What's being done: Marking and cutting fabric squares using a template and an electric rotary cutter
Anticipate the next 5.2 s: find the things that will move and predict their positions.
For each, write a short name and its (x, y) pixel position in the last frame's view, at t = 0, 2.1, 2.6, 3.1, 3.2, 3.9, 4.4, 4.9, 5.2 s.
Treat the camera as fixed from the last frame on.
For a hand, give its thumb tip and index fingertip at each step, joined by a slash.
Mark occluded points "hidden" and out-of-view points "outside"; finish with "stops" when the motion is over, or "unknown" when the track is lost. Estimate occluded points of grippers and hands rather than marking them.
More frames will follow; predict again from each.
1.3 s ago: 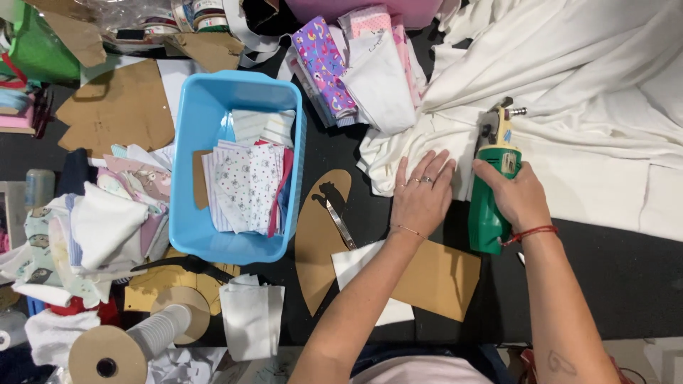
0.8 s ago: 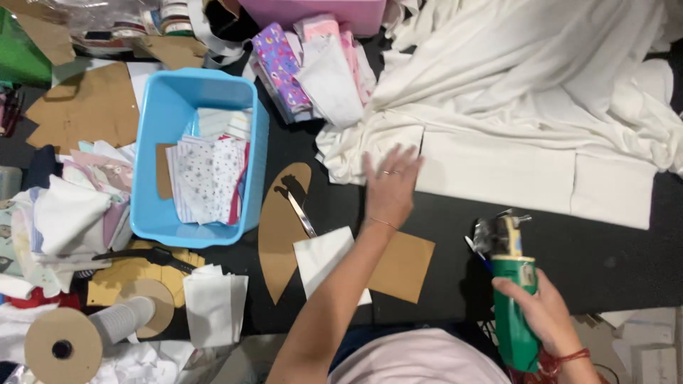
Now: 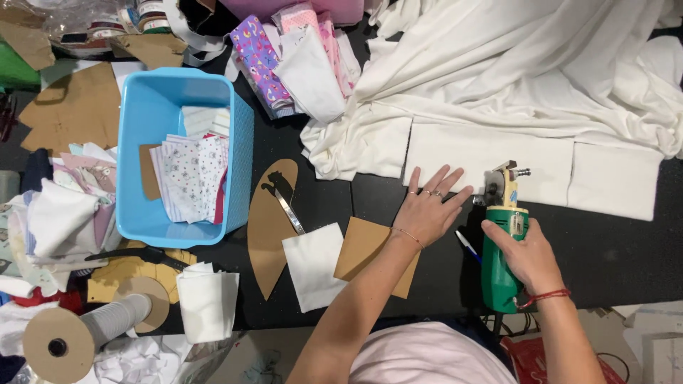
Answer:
folded white fabric piece: (315, 266) (324, 263) (342, 257) (350, 243) (353, 243) (350, 243) (351, 242) (357, 248) (330, 250)
left hand: (461, 205)/(472, 188) (310, 278)/(288, 279) (307, 280)/(290, 284) (358, 275)/(344, 272) (359, 276)/(345, 274) (348, 275)/(343, 273) (345, 269)/(346, 268) (329, 268)/(332, 265) (263, 279)/(267, 274)

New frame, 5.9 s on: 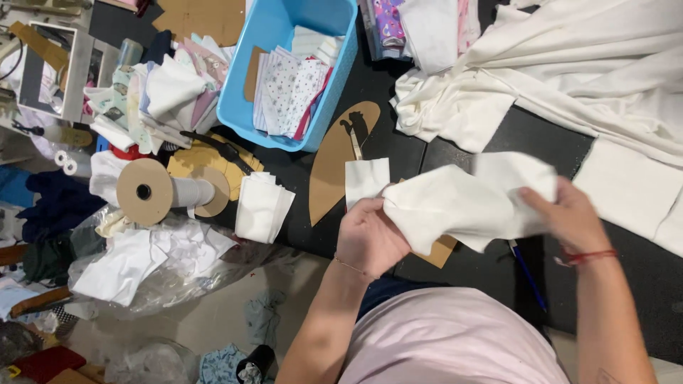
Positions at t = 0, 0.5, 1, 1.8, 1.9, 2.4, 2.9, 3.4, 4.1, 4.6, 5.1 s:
folded white fabric piece: (440, 206) (402, 215) (383, 217) hidden hidden hidden hidden hidden hidden hidden hidden
folded white fabric piece: (367, 179) (367, 179) (367, 179) (367, 179) (367, 179) (367, 179) (367, 179) (367, 179) (367, 179) (367, 179) (388, 197)
white fabric square: (514, 192) (501, 194) (433, 218) (442, 219) (444, 218) (456, 211) (436, 210) (426, 255) (267, 207) (264, 197) (267, 211)
left hand: (386, 199)/(406, 180) (354, 203)/(340, 205) (365, 226)/(377, 192) (423, 223)/(407, 208) (428, 221)/(412, 213) (428, 214)/(414, 211) (428, 227)/(443, 218) (413, 257)/(415, 228) (252, 224)/(239, 222) (276, 220)/(256, 198) (385, 221)/(376, 217)
right hand: (522, 191)/(530, 187) (510, 198)/(518, 174) (453, 222)/(455, 202) (466, 219)/(472, 194) (460, 222)/(481, 190) (486, 210)/(486, 201) (480, 214)/(508, 173) (440, 278)/(445, 264) (425, 225)/(416, 207) (477, 234)/(476, 217) (601, 218)/(598, 204)

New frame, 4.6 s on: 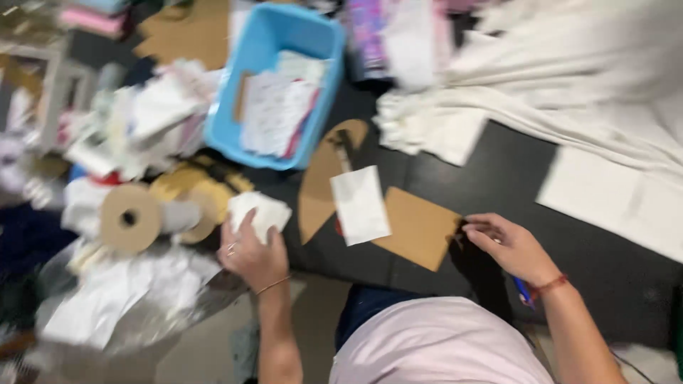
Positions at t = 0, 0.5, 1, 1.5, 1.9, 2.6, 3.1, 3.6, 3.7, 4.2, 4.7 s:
folded white fabric piece: (361, 205) (362, 199) (361, 204) (445, 209) (447, 207) (435, 211) (438, 215) (433, 214) (432, 214) hidden hidden
white fabric square: (259, 213) (258, 228) stops
white fabric square: (587, 187) (591, 178) (468, 209) (473, 189) (473, 189) hidden hidden hidden hidden (435, 220) (432, 226)
left hand: (272, 235)/(251, 214) (380, 229)/(372, 226) (352, 211)/(347, 213) (443, 228)/(439, 221) (454, 227)/(445, 223) (392, 210)/(388, 214) (398, 229)/(396, 203) (385, 239)/(389, 201) (384, 237)/(395, 209) (405, 217)/(404, 204) (399, 227)/(403, 207)
right hand: (469, 235)/(466, 220) (576, 213)/(572, 201) (466, 207)/(469, 195) (452, 219)/(452, 220) (455, 219)/(452, 218) (487, 196)/(486, 200) (487, 210)/(487, 188) (487, 210)/(497, 184) (484, 205)/(503, 194) (445, 220)/(448, 208) (456, 230)/(456, 200)

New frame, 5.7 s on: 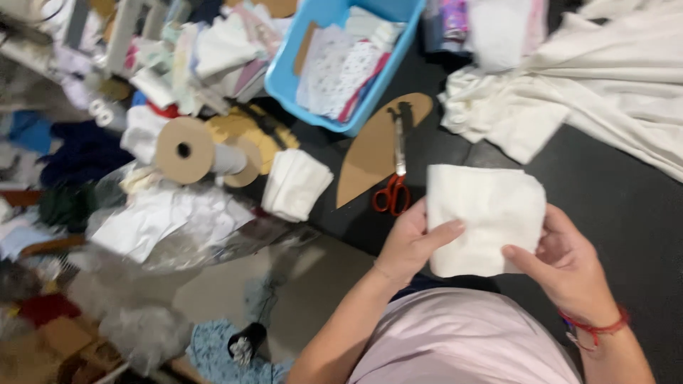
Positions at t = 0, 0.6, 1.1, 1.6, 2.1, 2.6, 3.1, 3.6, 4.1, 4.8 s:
white fabric square: (485, 220) (365, 208) (315, 190) stops
white fabric offcut: (499, 34) (499, 34) (499, 34) (499, 34) (499, 34) (499, 34) (499, 34) (499, 34) (498, 13) outside
left hand: (461, 227)/(457, 199) (347, 216)/(349, 198) (297, 193)/(258, 174) (300, 194)/(250, 175) (355, 186)/(341, 165) (389, 114)/(379, 101) (420, 60)/(412, 44) (416, 115)/(425, 99) (423, 144)/(433, 135) (493, 213)/(501, 207)
right hand: (506, 251)/(516, 202) (456, 239)/(455, 199) (456, 232)/(454, 201) (455, 235)/(451, 204) (455, 216)/(453, 193) (464, 117)/(469, 96) (472, 97)/(475, 73) (501, 37)/(517, 8) (503, 15)/(518, 12) (673, 215)/outside

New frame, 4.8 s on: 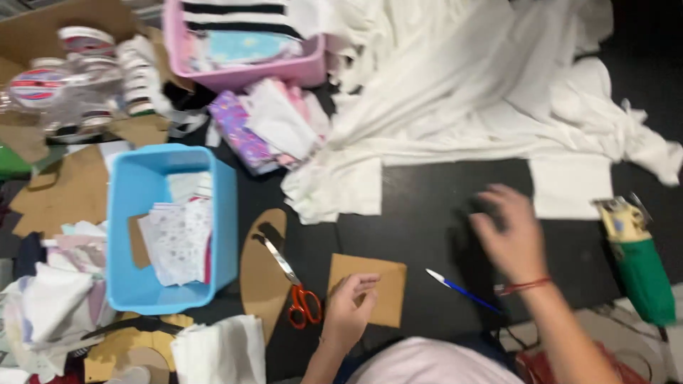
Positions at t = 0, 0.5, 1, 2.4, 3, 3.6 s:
green electric rotary cutter: (638, 261) (663, 239) outside outside outside (466, 252)
white fabric square: (571, 187) (571, 187) (539, 248) (321, 294) stops
thin white fabric strip: hidden hidden hidden (466, 160) (518, 275) (431, 351)
left hand: (374, 289)/(378, 277) (579, 255)/(578, 230) (551, 258)/(546, 252) (487, 167)/(479, 159) (518, 291)/(515, 287) (434, 377)/(429, 377)
right hand: (478, 215)/(480, 196) (631, 265)/(670, 229) outside (673, 231)/outside outside/(663, 228) (473, 260)/(452, 222)

